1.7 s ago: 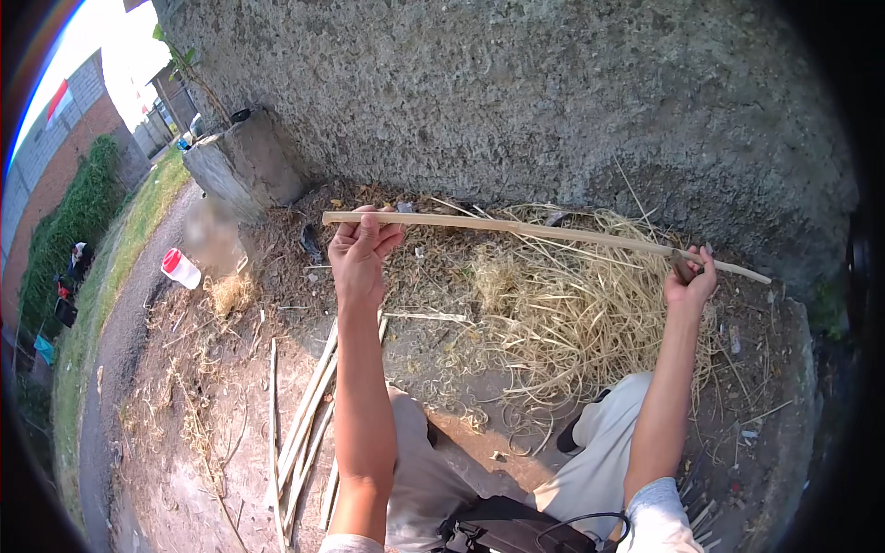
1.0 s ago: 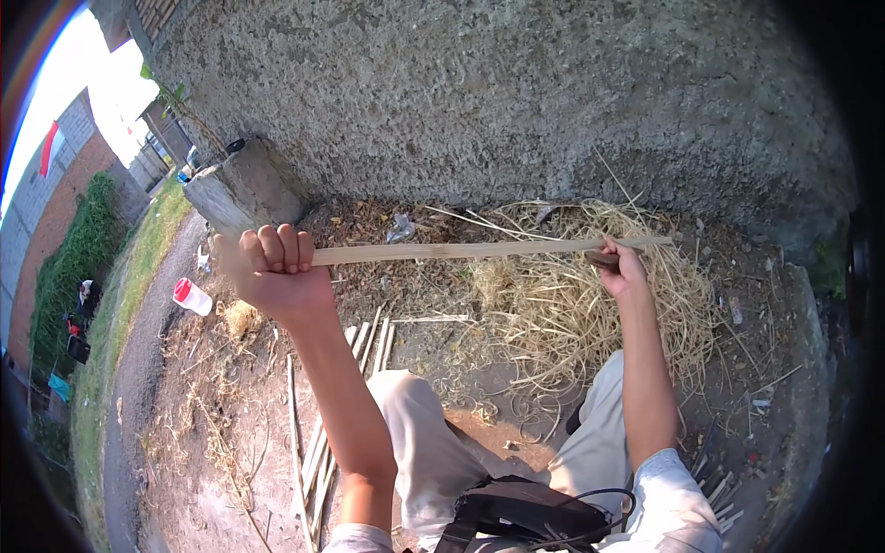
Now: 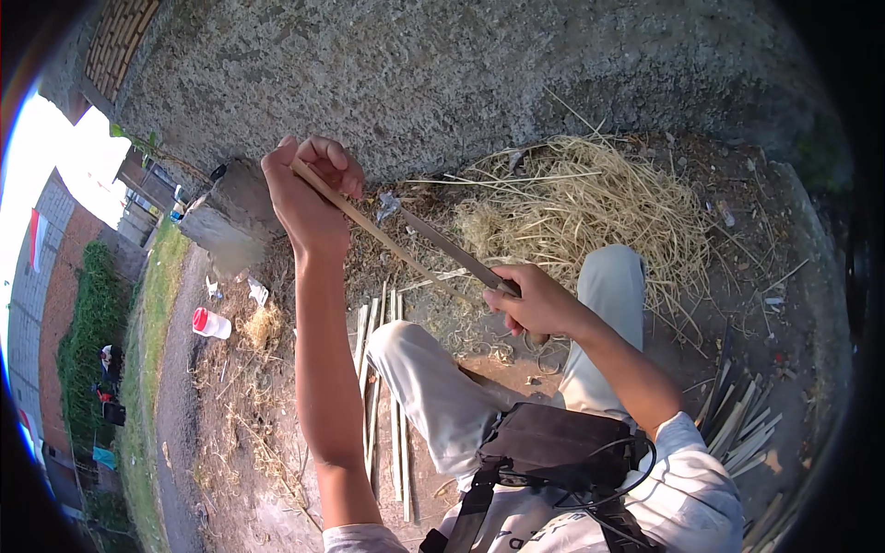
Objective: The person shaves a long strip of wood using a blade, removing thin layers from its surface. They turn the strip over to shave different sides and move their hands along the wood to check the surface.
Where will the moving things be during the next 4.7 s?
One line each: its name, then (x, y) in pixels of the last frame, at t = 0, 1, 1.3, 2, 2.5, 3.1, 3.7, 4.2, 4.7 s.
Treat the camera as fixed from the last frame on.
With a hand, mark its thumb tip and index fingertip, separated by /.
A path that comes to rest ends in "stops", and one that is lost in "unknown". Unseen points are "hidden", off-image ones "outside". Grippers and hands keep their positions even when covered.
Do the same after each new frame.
long pale wooden strip: (380, 236) (390, 236) (389, 239) (386, 235) (391, 232) (416, 234) (428, 240) (430, 234) (418, 232)
knife with wooden handle: (467, 261) (420, 245) (416, 245) (415, 234) (421, 241) (437, 238) (449, 236) (446, 232) (447, 248)
left hand: (288, 136)/(325, 169) (279, 132)/(313, 154) (279, 137)/(313, 174) (261, 160)/(302, 180) (282, 128)/(319, 158) (307, 109)/(341, 111) (323, 96)/(362, 110) (321, 96)/(358, 99) (308, 102)/(343, 122)
right hand: (488, 295)/(497, 302) (451, 270)/(444, 283) (442, 273)/(438, 287) (435, 255)/(442, 267) (438, 261)/(435, 274) (449, 253)/(451, 266) (453, 248)/(453, 261) (445, 253)/(442, 264) (449, 270)/(459, 283)

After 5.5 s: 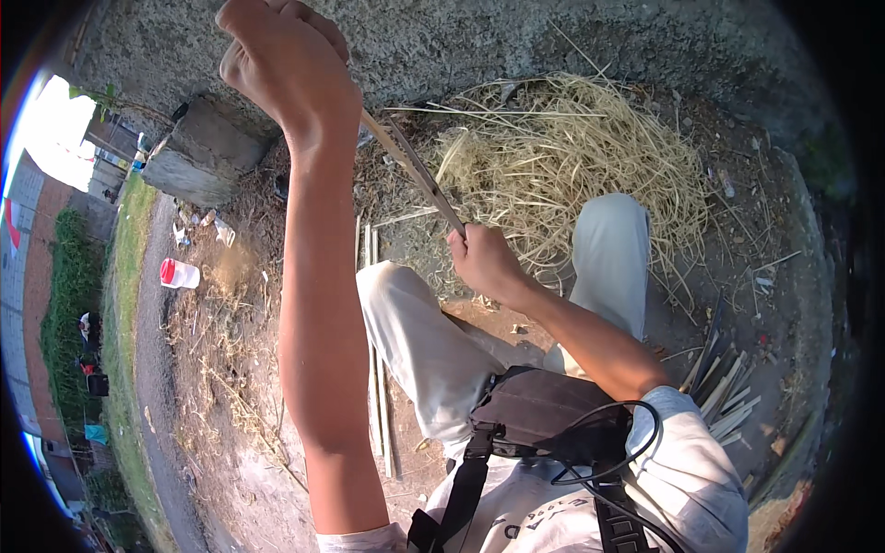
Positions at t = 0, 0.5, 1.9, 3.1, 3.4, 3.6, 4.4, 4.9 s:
long pale wooden strip: (391, 147) (396, 157) (388, 157) (344, 167) (349, 175) (349, 191) (342, 210) (347, 231)
knife with wooden handle: (436, 192) (444, 208) (427, 197) (414, 215) (404, 204) (405, 227) (369, 221) (438, 251)
left hand: outside/(263, 24) outside/(282, 32) (208, 30)/(255, 65) (156, 83)/(192, 122) (148, 101)/(177, 138) (143, 116)/(170, 153) (118, 165)/(150, 201) (117, 188)/(144, 228)
right hand: (453, 235)/(463, 250) (452, 234)/(461, 246) (444, 225)/(449, 259) (442, 251)/(448, 275) (422, 241)/(433, 264) (419, 254)/(429, 278) (411, 264)/(418, 284) (437, 265)/(447, 292)

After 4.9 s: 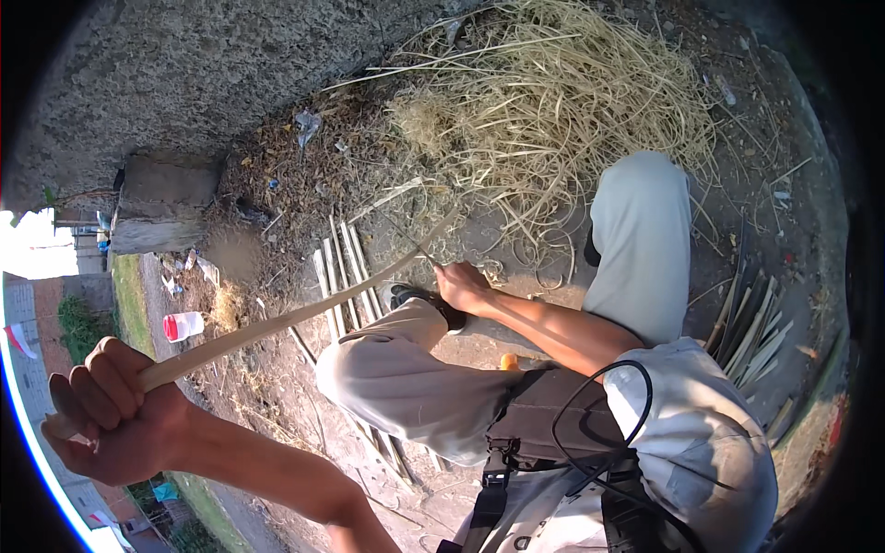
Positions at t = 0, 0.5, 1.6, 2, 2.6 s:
long pale wooden strip: (288, 319) (286, 315) (280, 275) (272, 246) (245, 287)
knife with wooden handle: (420, 250) (417, 238) (350, 257) (334, 235) (445, 277)
left hand: (57, 438)/(96, 447) (67, 435)/(101, 443) (39, 351)/(65, 371) (26, 303)/(62, 312) unknown
right hand: (423, 269)/(444, 294) (424, 259)/(442, 276) (398, 285)/(400, 284) (375, 272)/(384, 272) (461, 300)/(467, 304)

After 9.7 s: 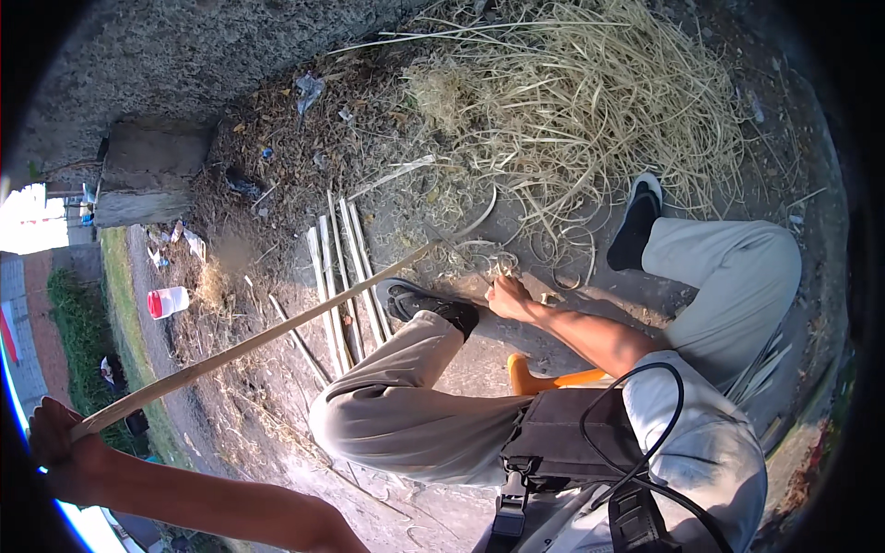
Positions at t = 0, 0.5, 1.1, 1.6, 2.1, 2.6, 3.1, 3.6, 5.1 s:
long pale wooden strip: (281, 329) (236, 361) (131, 369) (275, 321) (309, 350) (308, 330) (457, 141) (506, 134) (469, 181)
knife with wooden handle: (474, 267) (483, 189) (632, 4) outside outside outside (770, 69) (800, 98) (812, 175)
right hand: (488, 288)/(499, 298) (517, 224)/(539, 230) (604, 38)/(609, 59) (663, 26)/(680, 35) (637, 57)/(663, 60) outside/(661, 9) (747, 31)/(735, 25) (773, 52)/(775, 70) (797, 113)/(795, 117)

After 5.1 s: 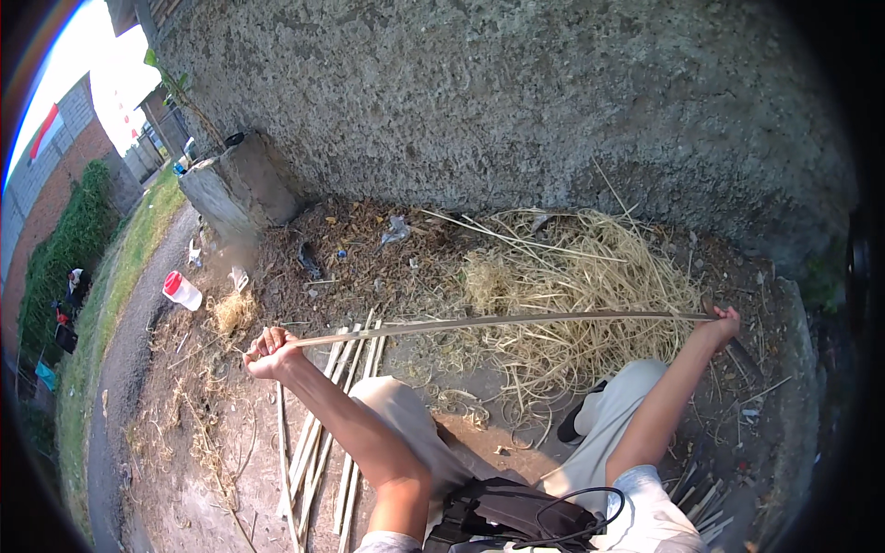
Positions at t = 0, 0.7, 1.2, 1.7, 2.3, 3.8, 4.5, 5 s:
long pale wooden strip: (491, 321) (511, 332) (503, 335) (498, 338) (491, 337) (484, 269) (469, 269) (471, 268)
knife with wooden handle: (740, 354) (740, 350) (742, 349) (740, 343) (739, 329) (701, 291) stops
left hand: (243, 349)/(256, 352) (241, 348)/(253, 352) (230, 348)/(250, 344) (216, 345)/(242, 343) (246, 315)/(252, 319) (425, 260)/(426, 264) (427, 265)/(425, 255) (425, 261)/(428, 263)
right hand: (733, 310)/(730, 313) (738, 309)/(733, 321) (734, 303)/(730, 317) (738, 293)/(728, 312) (737, 289)/(725, 305) (741, 295)/(718, 306) (733, 298)/(716, 307) (725, 286)/(714, 302)

